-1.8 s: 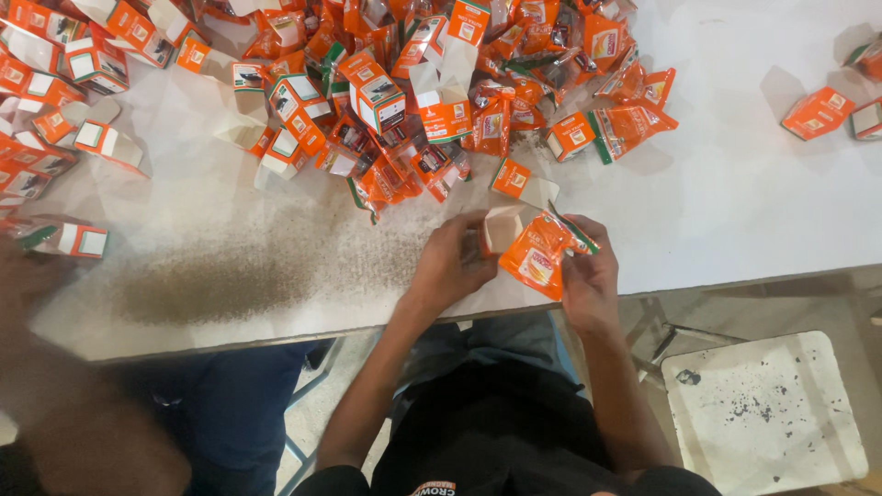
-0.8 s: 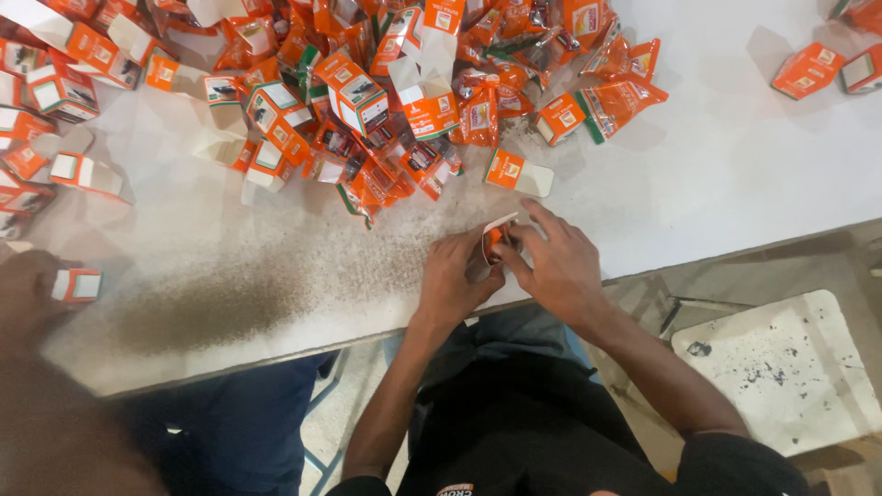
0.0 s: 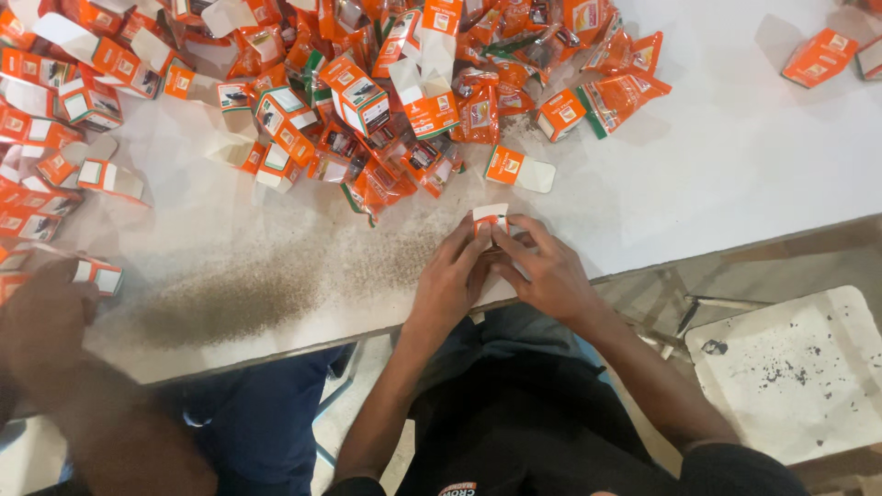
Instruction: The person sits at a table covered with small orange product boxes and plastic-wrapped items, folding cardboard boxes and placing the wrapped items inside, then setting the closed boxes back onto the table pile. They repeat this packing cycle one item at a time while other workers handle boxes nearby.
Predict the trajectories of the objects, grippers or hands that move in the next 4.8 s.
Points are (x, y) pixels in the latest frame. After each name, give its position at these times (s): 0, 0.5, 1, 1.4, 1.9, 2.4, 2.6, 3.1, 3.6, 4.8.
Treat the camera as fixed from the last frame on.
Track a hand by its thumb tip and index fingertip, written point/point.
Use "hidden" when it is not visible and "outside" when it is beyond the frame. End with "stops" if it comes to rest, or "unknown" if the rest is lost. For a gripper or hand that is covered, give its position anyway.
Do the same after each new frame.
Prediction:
small orange cardboard box: (491, 227) (498, 237) (489, 238) (487, 246) (588, 201) (617, 172) (628, 160) (657, 131) stops
small orange cardboard box: (513, 168) (513, 168) (513, 168) (513, 168) (523, 174) (450, 244) (465, 243) (483, 237) (479, 237) (476, 230)
orange plastic-wrapped packet: (622, 99) (622, 99) (622, 99) (622, 99) (622, 99) (624, 83) (634, 124) (483, 242) (480, 238) hidden
left hand: (486, 262)/(484, 227) (485, 255)/(485, 243) (489, 262)/(488, 242) (483, 271)/(479, 259) (499, 201)/(508, 191) (476, 259)/(464, 233) (475, 267)/(471, 227) (490, 274)/(484, 210) (492, 270)/(480, 202) (479, 256)/(474, 226)
right hand: (498, 268)/(495, 234) (507, 255)/(520, 250) (505, 253)/(496, 232) (498, 269)/(491, 254) (584, 229)/(592, 198) (631, 96)/(628, 70) (635, 152)/(650, 138) (501, 256)/(501, 235) (481, 268)/(484, 228) (490, 261)/(486, 226)

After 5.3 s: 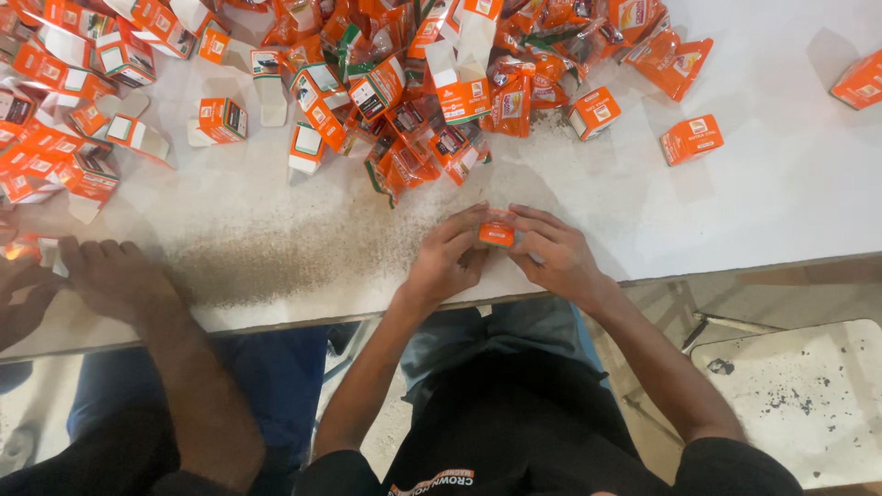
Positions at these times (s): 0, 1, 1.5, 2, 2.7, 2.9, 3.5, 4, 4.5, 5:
small orange cardboard box: (496, 230) (500, 231) (676, 95) stops
small orange cardboard box: (463, 98) (463, 98) (471, 93) (484, 212) (506, 233) (511, 235) (505, 226) (505, 219) (513, 218) (512, 217)
orange plastic-wrapped packet: (510, 105) (510, 105) (510, 105) (554, 191) (517, 233) (520, 233) (508, 232) (502, 223) (515, 222) hidden
left hand: (488, 246)/(487, 238) (490, 261)/(491, 256) (490, 110)/(442, 67) (494, 234)/(477, 177) (510, 269)/(500, 190) (511, 270)/(500, 191) (510, 257)/(502, 194) (510, 241)/(487, 210) (506, 245)/(506, 206) (497, 245)/(513, 221)
right hand: (507, 248)/(511, 244) (510, 264)/(504, 248) (519, 165)/(523, 124) (544, 205)/(547, 178) (515, 264)/(528, 222) (512, 285)/(512, 231) (522, 251)/(510, 226) (513, 228)/(506, 214) (525, 245)/(527, 203) (521, 248)/(517, 229)

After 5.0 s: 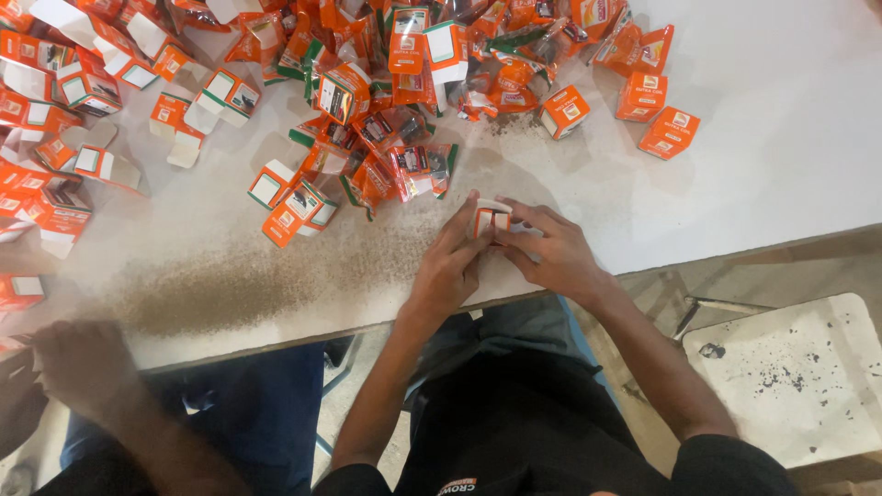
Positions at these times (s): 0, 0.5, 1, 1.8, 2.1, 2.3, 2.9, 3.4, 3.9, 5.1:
small orange cardboard box: (492, 220) (492, 229) (489, 227) (632, 124) stops
small orange cardboard box: (298, 212) (298, 212) (298, 212) (298, 212) (306, 215) (329, 208) (468, 219) (481, 230) (489, 234) (488, 237)
orange plastic-wrapped packet: (422, 169) (422, 169) (422, 169) (422, 169) (419, 181) (485, 217) (505, 253) (544, 233) (497, 230) (487, 238)
left hand: (480, 249)/(493, 225) (482, 259)/(487, 246) (483, 253)/(486, 239) (335, 207)/(288, 166) (323, 227)/(310, 204) (346, 230)/(329, 199) (462, 250)/(462, 194) (487, 252)/(484, 204) (499, 260)/(492, 207) (498, 259)/(472, 220)
right hand: (504, 250)/(497, 232) (510, 256)/(506, 235) (501, 243)/(497, 231) (474, 208)/(465, 165) (440, 194)/(415, 165) (494, 236)/(480, 201) (512, 257)/(485, 210) (559, 244)/(566, 213) (515, 271)/(500, 231) (494, 270)/(503, 222)

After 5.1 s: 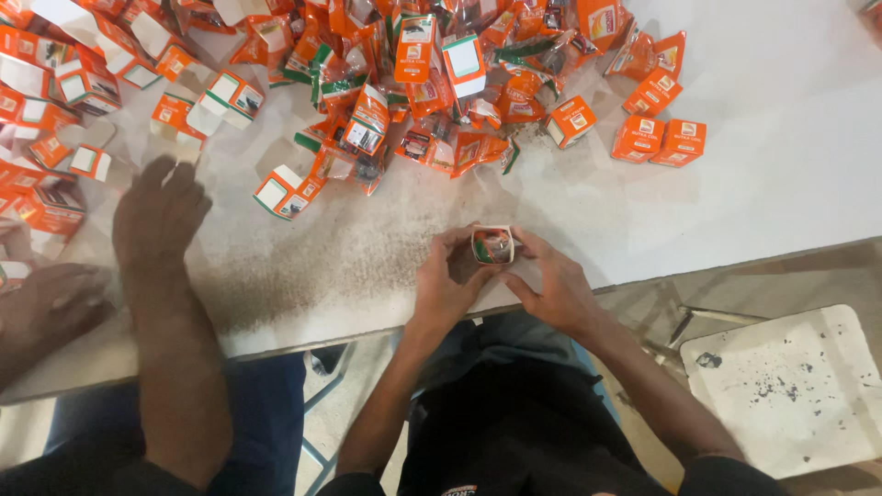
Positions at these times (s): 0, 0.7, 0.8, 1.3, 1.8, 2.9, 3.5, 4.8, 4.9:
small orange cardboard box: (492, 245) (490, 241) (487, 249) (487, 248) (487, 250) (601, 136) stops
small orange cardboard box: hidden hidden hidden hidden hidden (457, 176) (484, 226) (499, 214) (498, 218)
orange plastic-wrapped packet: (482, 150) (482, 150) (482, 150) (482, 150) (482, 150) (497, 228) (533, 203) (472, 217) (467, 216)
left hand: (500, 268)/(475, 229) (480, 263)/(480, 255) (480, 262)/(470, 257) (482, 271)/(484, 252) (487, 276)/(480, 264) (473, 197)/(442, 122) (489, 243)/(474, 182) (503, 251)/(490, 197) (501, 250)/(488, 194)
right hand: (496, 279)/(506, 231) (502, 263)/(495, 246) (502, 263)/(501, 254) (498, 267)/(491, 249) (499, 283)/(492, 262) (506, 229)/(500, 208) (560, 222)/(572, 168) (507, 225)/(502, 218) (495, 230)/(497, 208)

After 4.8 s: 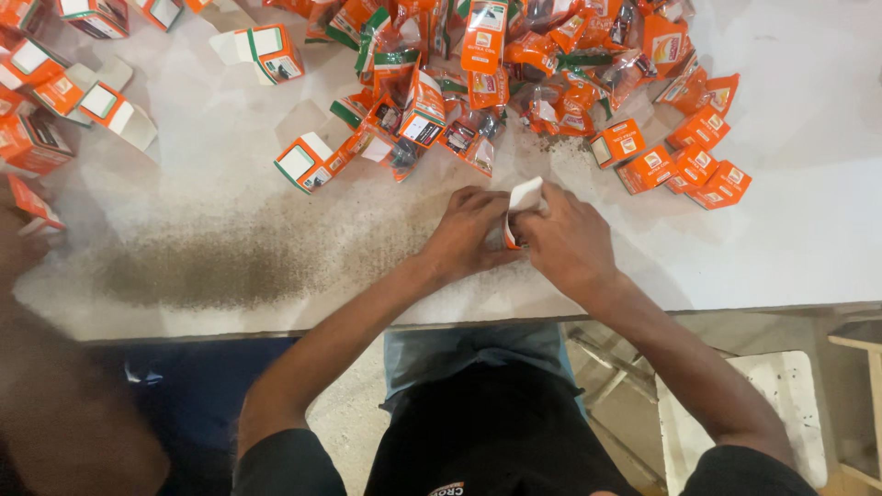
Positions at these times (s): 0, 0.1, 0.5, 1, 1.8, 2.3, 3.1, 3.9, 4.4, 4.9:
small orange cardboard box: (520, 223) (520, 227) (518, 228) (512, 230) (505, 234) (509, 230) (506, 235) (623, 187) stops
small orange cardboard box: (422, 109) (422, 109) (422, 109) (422, 109) (422, 109) (422, 109) (422, 109) (430, 101) (488, 221) (509, 251)
orange plastic-wrapped packet: (470, 141) (470, 141) (470, 141) (470, 141) (470, 141) (470, 141) (470, 141) (470, 141) (569, 230) (548, 250)
left hand: (518, 261)/(515, 204) (516, 260)/(514, 201) (516, 260)/(509, 207) (506, 230)/(496, 214) (494, 255)/(494, 238) (497, 255)/(504, 243) (497, 266)/(494, 253) (429, 135)/(395, 94) (470, 253)/(459, 190) (512, 290)/(494, 235)
right hand: (529, 237)/(524, 228) (519, 240)/(524, 218) (506, 274)/(516, 227) (508, 261)/(534, 224) (518, 258)/(528, 255) (518, 251)/(515, 235) (515, 261)/(511, 235) (498, 204)/(502, 160) (551, 233)/(563, 205) (538, 270)/(549, 253)

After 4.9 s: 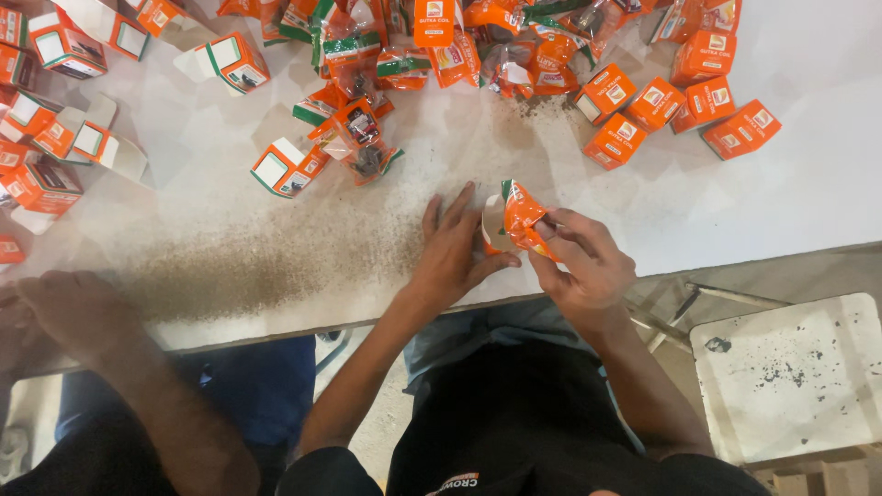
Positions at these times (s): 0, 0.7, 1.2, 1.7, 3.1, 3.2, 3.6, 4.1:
small orange cardboard box: (498, 227) (502, 221) (492, 213) (496, 214) (499, 210) (499, 209) (501, 217) (503, 217)
orange plastic-wrapped packet: (528, 223) (502, 225) (490, 220) (495, 215) hidden hidden hidden hidden
left hand: (515, 266)/(490, 210) (508, 250)/(495, 210) (499, 244)/(485, 205) (498, 242)/(482, 198) (495, 241)/(495, 225) (498, 241)/(493, 225) (499, 244)/(492, 238) (494, 246)/(492, 239)
right hand: (531, 243)/(537, 225) (508, 246)/(510, 227) (495, 226)/(500, 216) (495, 261)/(503, 214) (509, 229)/(506, 215) (511, 229)/(506, 215) (515, 242)/(512, 231) (513, 238)/(512, 229)

